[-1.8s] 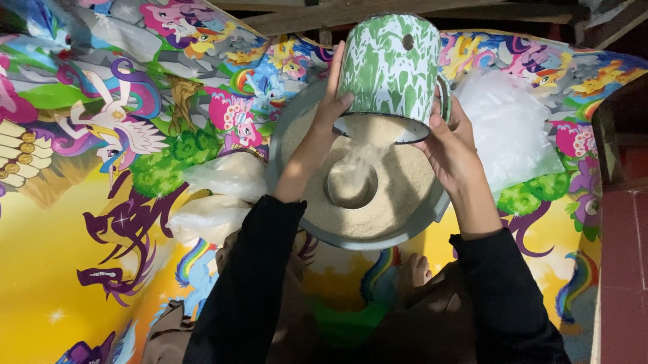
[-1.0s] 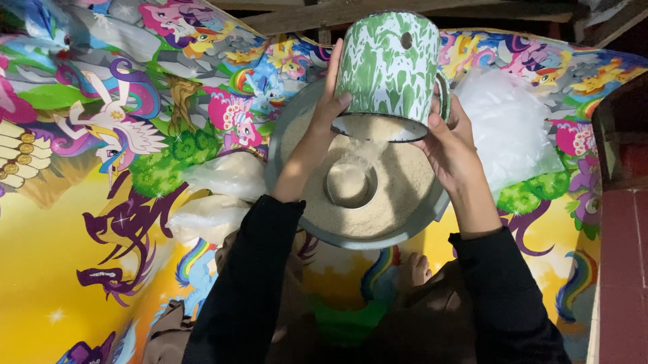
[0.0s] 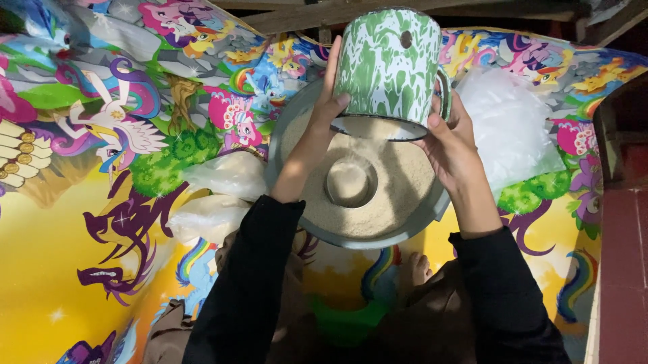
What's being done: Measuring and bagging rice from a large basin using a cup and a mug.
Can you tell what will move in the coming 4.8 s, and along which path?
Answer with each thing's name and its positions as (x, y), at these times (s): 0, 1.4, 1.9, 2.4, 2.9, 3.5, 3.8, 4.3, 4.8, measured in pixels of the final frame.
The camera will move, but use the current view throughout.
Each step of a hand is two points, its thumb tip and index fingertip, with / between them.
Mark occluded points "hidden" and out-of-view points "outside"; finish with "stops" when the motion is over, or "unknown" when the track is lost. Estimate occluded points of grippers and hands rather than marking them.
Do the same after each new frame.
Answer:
right hand: (430, 115)/(430, 83) (428, 118)/(430, 80) (429, 119)/(431, 78) (428, 120)/(432, 77) (429, 121)/(432, 74) (431, 121)/(433, 73) stops

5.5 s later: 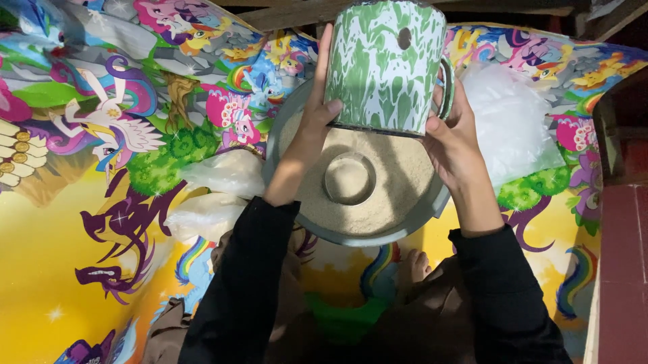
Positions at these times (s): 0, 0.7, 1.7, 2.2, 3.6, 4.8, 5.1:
green and white marbled enamel mug: (386, 67) (386, 67) (390, 70) (400, 76) (379, 92) (397, 101) (407, 108)
left hand: (342, 109)/(330, 36) (341, 110)/(330, 35) (346, 114)/(333, 37) (359, 118)/(343, 40) (341, 126)/(331, 41) (376, 88)/(357, 80) (350, 123)/(341, 111)
right hand: (427, 123)/(433, 67) (424, 123)/(433, 66) (429, 129)/(440, 66) (437, 133)/(448, 69) (405, 145)/(428, 73) (409, 158)/(431, 156) (420, 138)/(422, 139)

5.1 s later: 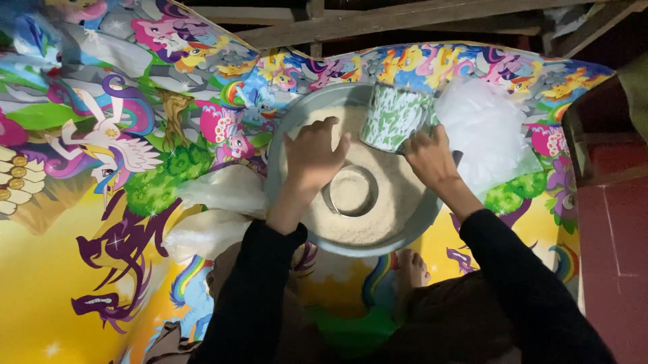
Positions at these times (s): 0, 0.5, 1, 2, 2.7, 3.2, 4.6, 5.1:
green and white marbled enamel mug: (397, 118) (395, 155) (397, 166) (431, 110) (384, 124) (382, 113) (386, 104) (386, 103)
left hand: (347, 135)/(336, 124) (321, 146)/(310, 137) (326, 149)/(315, 141) (342, 140)/(339, 133) (347, 94)/(348, 114) (374, 106)/(349, 96) (374, 113)/(344, 85) (372, 115)/(341, 85)
right hand: (411, 146)/(412, 147) (403, 177)/(406, 182) (402, 191)/(412, 185) (450, 137)/(449, 150) (405, 165)/(404, 168) (400, 161)/(403, 156) (399, 155)/(406, 150) (400, 154)/(407, 149)

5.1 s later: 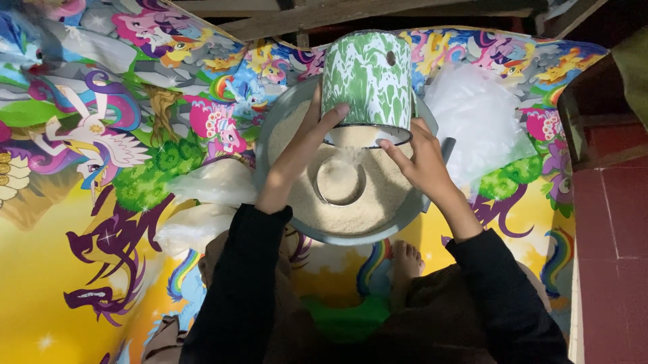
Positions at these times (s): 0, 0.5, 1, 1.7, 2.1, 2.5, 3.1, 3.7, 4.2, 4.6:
left hand: (350, 101)/(321, 72) (346, 104)/(318, 73) (345, 106)/(317, 72) (343, 108)/(316, 71) (342, 109)/(315, 71) (341, 109)/(315, 70) (340, 114)/(319, 69) (339, 116)/(319, 68) stops

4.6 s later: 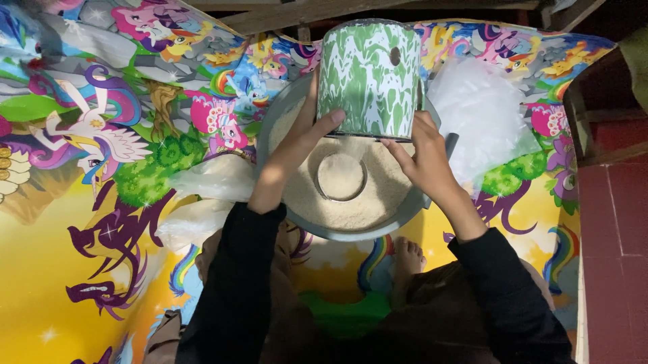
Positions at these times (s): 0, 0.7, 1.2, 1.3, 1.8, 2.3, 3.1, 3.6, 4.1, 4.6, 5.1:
green and white marbled enamel mug: (369, 79) (374, 81) (366, 80) (365, 80) (370, 89) (375, 87) (367, 92) (374, 96) (354, 103) (366, 117) (384, 147)
left hand: (342, 115)/(321, 65) (346, 116)/(329, 65) (341, 117)/(322, 62) (339, 117)/(320, 61) (341, 121)/(318, 67) (346, 117)/(323, 64) (337, 131)/(318, 60) (348, 133)/(328, 63) (336, 109)/(320, 84) (312, 124)/(307, 114) (309, 131)/(304, 122)
right hand: (384, 142)/(392, 129) (389, 140)/(395, 124) (385, 140)/(390, 118) (384, 140)/(389, 118) (387, 140)/(393, 131) (395, 135)/(398, 124) (390, 144)/(390, 125) (399, 143)/(398, 122) (387, 131)/(389, 130) (385, 145)/(384, 141) (385, 175)/(393, 178)

